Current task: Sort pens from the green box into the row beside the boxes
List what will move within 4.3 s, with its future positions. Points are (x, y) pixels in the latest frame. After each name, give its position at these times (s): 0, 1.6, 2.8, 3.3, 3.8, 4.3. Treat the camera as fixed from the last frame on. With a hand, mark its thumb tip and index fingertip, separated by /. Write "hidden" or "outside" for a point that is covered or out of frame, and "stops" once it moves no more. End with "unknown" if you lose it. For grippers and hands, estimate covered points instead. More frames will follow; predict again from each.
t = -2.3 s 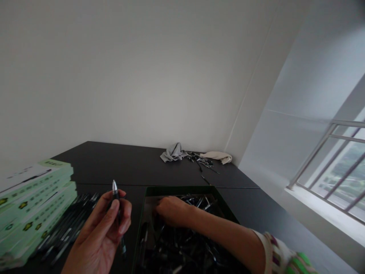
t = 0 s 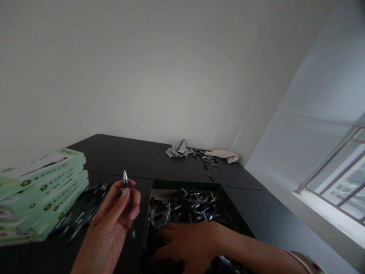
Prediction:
black pen with silver tip: (128, 200) (128, 201) (168, 232) (168, 227) (165, 222) (149, 202)
clear pen cap: hidden hidden (191, 224) (190, 220) (180, 214) (161, 186)
left hand: (132, 190)/(134, 186) (132, 191)/(134, 186) (172, 236)/(183, 224) (171, 230)/(181, 221) (167, 229)/(178, 219) (154, 205)/(157, 195)
right hand: outside/(149, 262) (153, 231)/(151, 224) (191, 232)/(184, 226) (192, 225)/(185, 224) (178, 221)/(173, 223) (202, 225)/(195, 224)

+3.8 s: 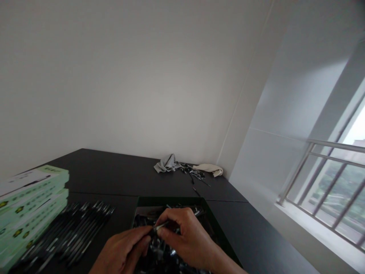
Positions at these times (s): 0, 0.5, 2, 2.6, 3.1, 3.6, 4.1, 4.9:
black pen with silver tip: (147, 234) (134, 216) (97, 223) hidden hidden hidden hidden hidden
clear pen cap: (161, 225) (146, 201) hidden hidden hidden hidden hidden hidden
left hand: (149, 242)/(160, 232) (138, 219)/(142, 209) (108, 221)/(106, 208) (135, 221)/(135, 207) (137, 228)/(138, 217) (135, 230)/(138, 220) stops
right hand: (159, 232)/(154, 234) (182, 237)/(176, 237) (194, 245)/(187, 248) (189, 256)/(177, 226) (178, 273)/(165, 252) outside/(169, 227) (169, 255)/(168, 236) outside/(161, 272)

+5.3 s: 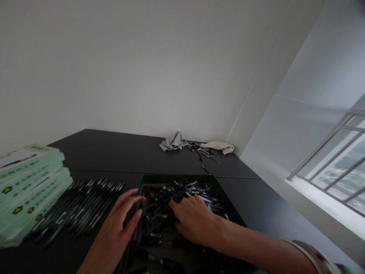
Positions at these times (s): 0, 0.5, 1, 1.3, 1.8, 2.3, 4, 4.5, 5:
black pen with silver band: hidden hidden (179, 226) (201, 211) (211, 217) (198, 209) (155, 184) stops
left hand: (137, 209)/(143, 201) (137, 209)/(143, 202) (139, 210)/(143, 199) (142, 211)/(145, 198) (182, 233)/(186, 208) (193, 229)/(193, 236) (153, 199)/(161, 195) (152, 198)/(158, 193) (156, 197)/(156, 192)
right hand: (179, 220)/(175, 211) outside/(174, 258) (188, 242)/(185, 233) (199, 224)/(197, 225) (203, 228)/(200, 227) (205, 226)/(200, 216) (186, 242)/(189, 229) (205, 209)/(207, 211) (185, 253)/(170, 244)

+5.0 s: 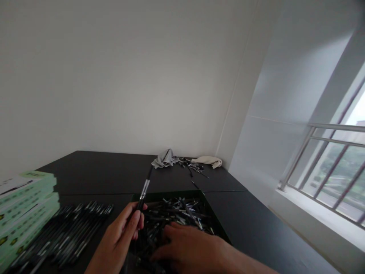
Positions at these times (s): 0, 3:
black pen with silver band: (141, 199) (134, 199)
left hand: (142, 211)/(144, 208) (133, 211)/(137, 203)
right hand: (169, 268)/(156, 261) (176, 260)/(163, 255)

